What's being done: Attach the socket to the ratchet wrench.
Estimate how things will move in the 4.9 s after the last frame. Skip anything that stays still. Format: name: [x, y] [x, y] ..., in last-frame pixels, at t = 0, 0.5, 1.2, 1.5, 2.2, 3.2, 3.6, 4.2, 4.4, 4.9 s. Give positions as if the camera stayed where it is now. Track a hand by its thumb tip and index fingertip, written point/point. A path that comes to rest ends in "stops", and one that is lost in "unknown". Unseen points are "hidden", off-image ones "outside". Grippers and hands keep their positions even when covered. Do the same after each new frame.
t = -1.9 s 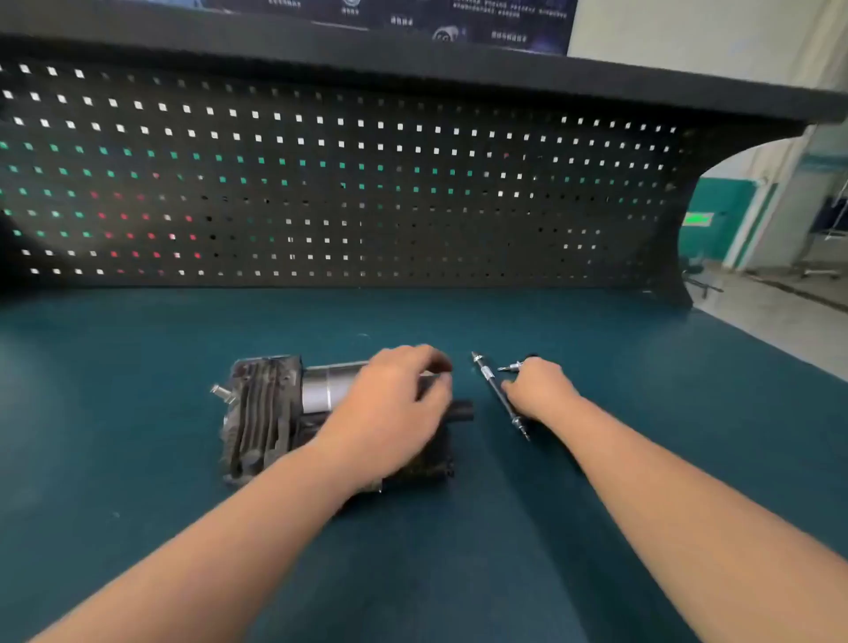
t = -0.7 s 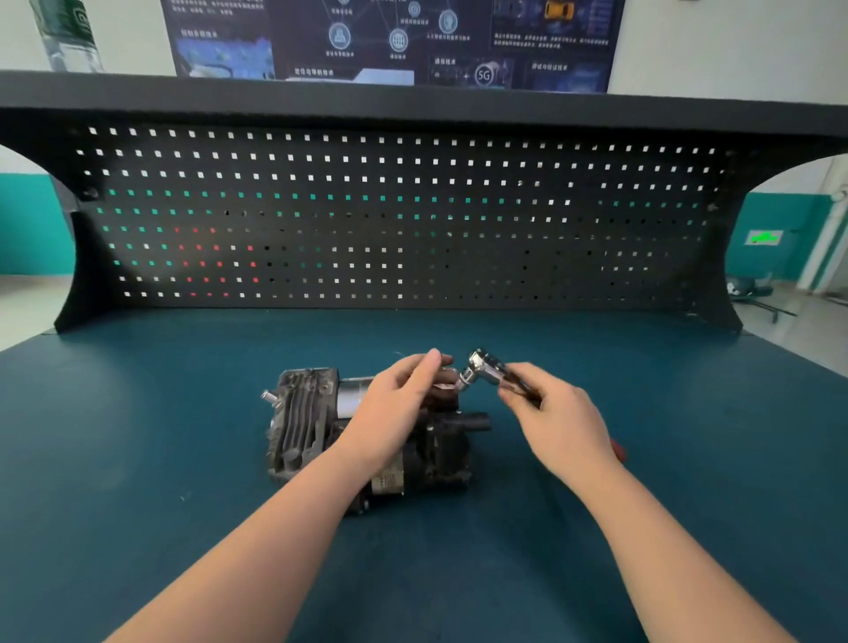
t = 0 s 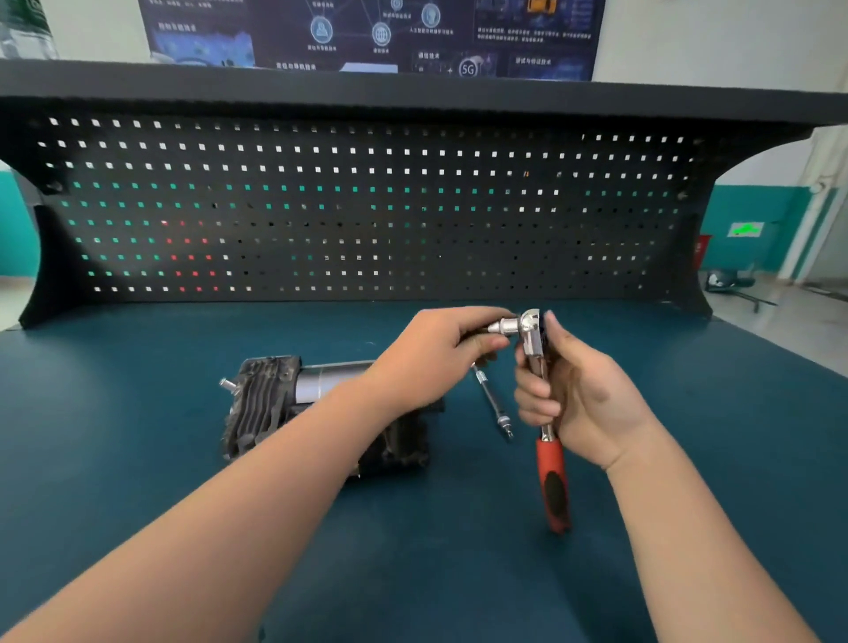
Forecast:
ratchet wrench with red handle: [547, 427] [527, 457] [545, 451] [634, 412] [572, 451] [568, 425] [580, 433] [579, 438] [589, 443] [580, 442]
short chrome bit socket: [504, 326] [499, 345] [502, 341] [459, 317] hidden [500, 383] stops
long chrome extension bar with bit: [493, 399] [493, 399] [493, 399] [493, 399] [477, 361] [486, 297] [478, 327] [476, 333] [475, 333] [468, 334]
left hand: [500, 335]/[517, 323] [500, 346]/[504, 348] [499, 344]/[501, 350] [459, 317]/[464, 332] [515, 374]/[523, 376] [499, 279]/[495, 285] [486, 323]/[498, 320] [486, 327]/[500, 325] [486, 329]/[500, 325] [480, 330]/[490, 329]
right hand: [546, 310]/[517, 360] [526, 339]/[514, 364] [528, 333]/[520, 360] [632, 329]/[630, 343] [568, 380]/[583, 389] [591, 367]/[586, 365] [594, 327]/[577, 345] [584, 329]/[568, 353] [580, 332]/[566, 361] [569, 337]/[560, 362]

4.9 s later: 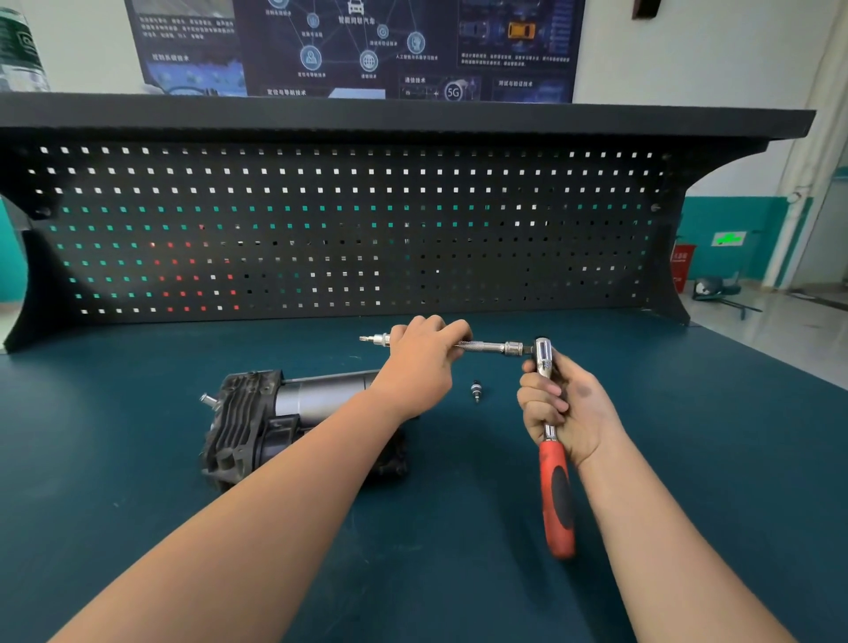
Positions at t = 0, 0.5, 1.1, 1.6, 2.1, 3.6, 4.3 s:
ratchet wrench with red handle: [551, 445] [559, 446] [540, 463] [541, 457] [538, 475] [527, 447] [543, 436]
long chrome extension bar with bit: [444, 345] [447, 349] [452, 361] [448, 352] [409, 388] [448, 344] hidden
left hand: [455, 341]/[464, 340] [458, 350]/[465, 349] [469, 359]/[474, 355] [306, 364]/[323, 370] [328, 487]/[316, 410] [455, 344]/[445, 349] [493, 394]/[491, 391]
right hand: [538, 344]/[530, 368] [539, 348]/[532, 370] [545, 346]/[520, 375] [534, 357]/[526, 382] [503, 361]/[503, 392] [527, 355]/[530, 362] [553, 370]/[556, 372]

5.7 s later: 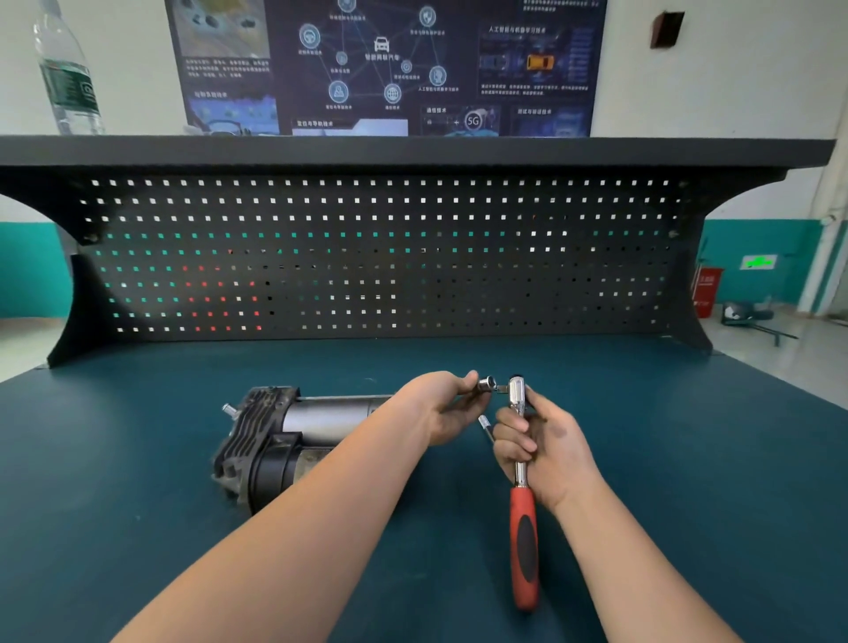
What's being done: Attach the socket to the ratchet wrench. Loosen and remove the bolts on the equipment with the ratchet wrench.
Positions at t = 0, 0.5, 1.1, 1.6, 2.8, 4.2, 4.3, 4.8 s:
ratchet wrench with red handle: [522, 491] [514, 498] [509, 493] [444, 417] [422, 387] [423, 389] [425, 389] [405, 392]
short chrome bit socket: [484, 386] [472, 389] [467, 374] [321, 348] [296, 404] [301, 404] [303, 403] [283, 406]
left hand: [484, 380]/[484, 381] [472, 380]/[475, 386] [483, 375]/[467, 380] [361, 370]/[368, 364] [353, 409]/[357, 399] [363, 411]/[362, 392] [363, 410]/[362, 385] [349, 412]/[357, 400]
right hand: [515, 384]/[515, 401] [499, 383]/[497, 401] [497, 380]/[484, 388] [402, 410]/[401, 393] [418, 393]/[425, 398] [422, 392]/[425, 407] [424, 391]/[422, 407] [392, 390]/[376, 396]

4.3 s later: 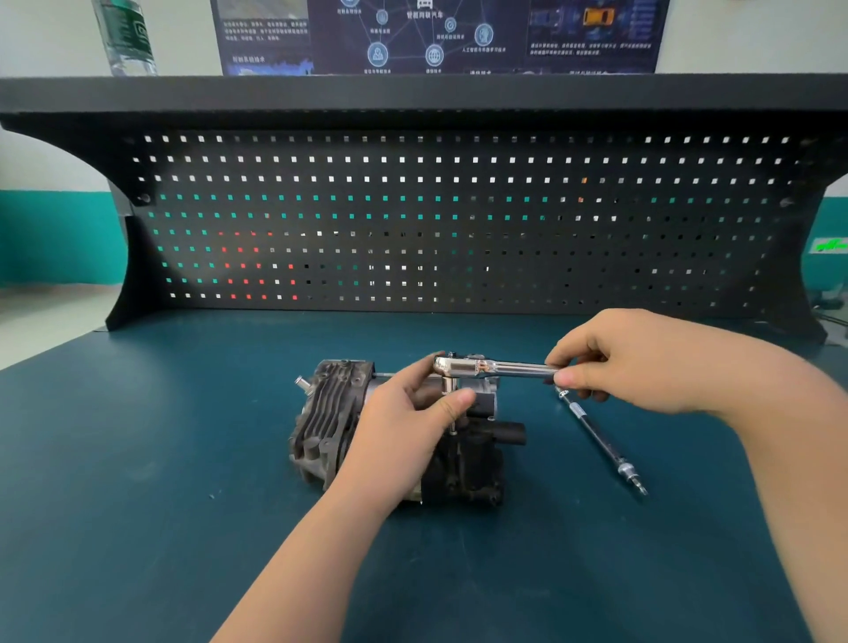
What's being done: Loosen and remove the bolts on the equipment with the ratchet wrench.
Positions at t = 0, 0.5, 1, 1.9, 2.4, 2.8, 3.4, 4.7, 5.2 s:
ratchet wrench with red handle: [549, 371] [531, 375] [521, 352] [487, 367] [485, 370] [477, 368] [497, 379] [530, 382] [495, 372]
short chrome bit socket: [450, 386] [445, 387] [442, 369] [452, 397] stops
left hand: [471, 393]/[463, 363] [455, 394]/[471, 381] [415, 354]/[461, 379] [429, 388]/[456, 385] [450, 402]/[470, 386] [445, 405]/[457, 389] [471, 395]/[473, 383] [468, 395]/[484, 387] [471, 397]/[485, 375]
right hand: [546, 374]/[545, 393] [515, 371]/[493, 377] [504, 357]/[514, 375] [469, 353]/[468, 358] [471, 358]/[461, 355] [458, 371]/[452, 365] [464, 379]/[463, 358] [477, 347]/[482, 378] [483, 356]/[478, 379]

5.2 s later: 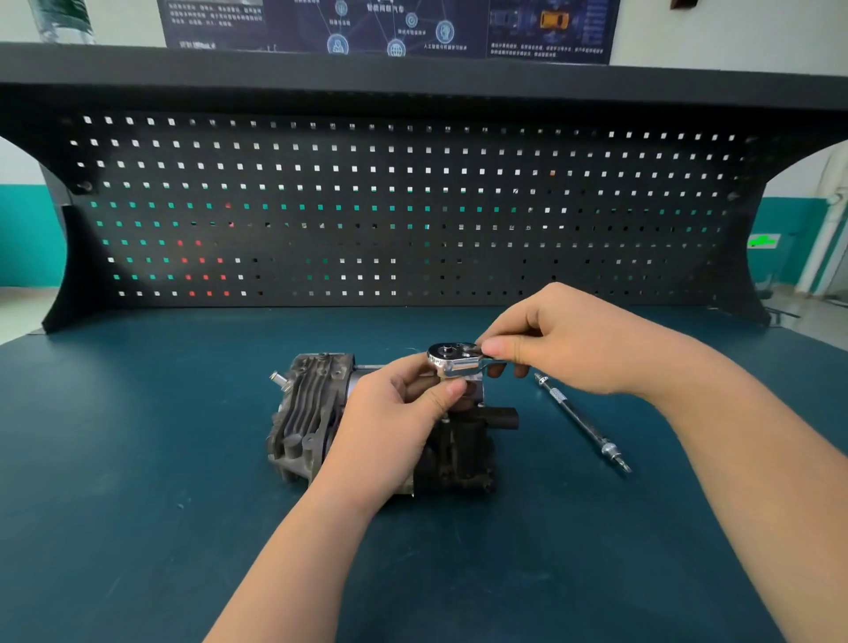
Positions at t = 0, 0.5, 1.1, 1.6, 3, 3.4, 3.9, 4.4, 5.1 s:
ratchet wrench with red handle: [488, 355] [495, 357] [508, 359] [540, 359] [589, 403] [601, 393] [583, 355] [562, 348] [591, 345]
left hand: [464, 382]/[478, 359] [464, 385]/[478, 368] [475, 382]/[478, 372] [473, 383]/[485, 363] [469, 388]/[477, 377] [462, 377]/[478, 373] [462, 377]/[475, 371] [469, 376]/[476, 366] [461, 373]/[481, 371]
right hand: [474, 340]/[470, 363] [479, 339]/[477, 367] [467, 334]/[479, 363] [467, 340]/[485, 370] [550, 367]/[570, 376] [551, 362]/[549, 376] [562, 314]/[575, 337] [549, 325]/[558, 341] [557, 316]/[574, 337]

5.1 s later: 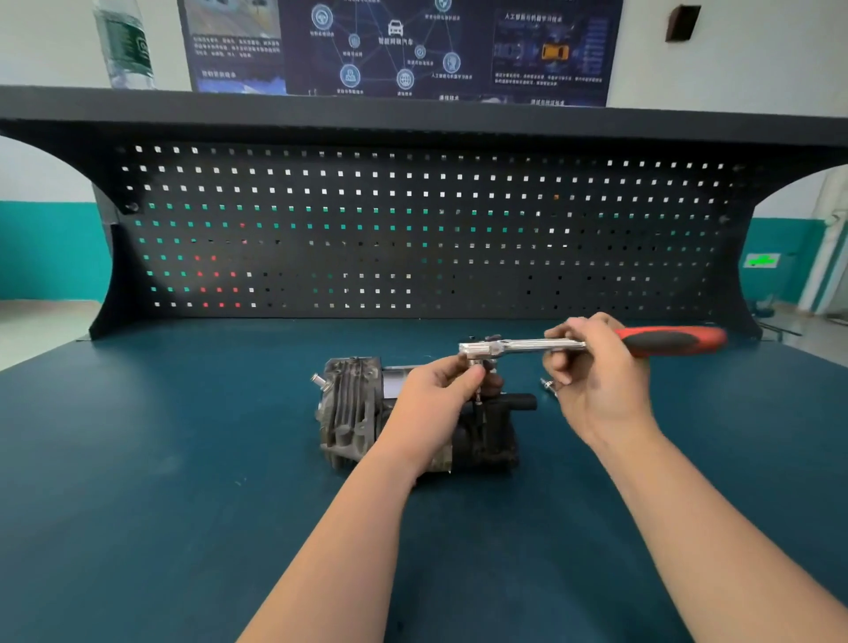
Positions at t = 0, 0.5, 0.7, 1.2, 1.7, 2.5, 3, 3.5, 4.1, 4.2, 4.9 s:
ratchet wrench with red handle: [592, 343] [598, 359] [540, 408] [593, 350] [581, 356] [577, 347] [587, 346] [519, 411] [523, 406] [535, 405] [515, 414]
left hand: [482, 368]/[499, 367] [489, 371]/[506, 367] [487, 376]/[501, 382] [490, 371]/[504, 371] [496, 373]/[503, 365] [488, 371]/[503, 370] [495, 370]/[505, 376] [470, 358]/[494, 400] [474, 365]/[486, 386] [483, 373]/[494, 386] [471, 365]/[480, 385]
right hand: [564, 320]/[578, 336] [561, 324]/[578, 361] [506, 345]/[528, 395] [550, 322]/[574, 351] [551, 323]/[567, 345] [543, 319]/[563, 344] [546, 316]/[569, 345] [475, 348]/[513, 387] [477, 355]/[516, 384] [479, 356]/[520, 390] [465, 354]/[511, 392]

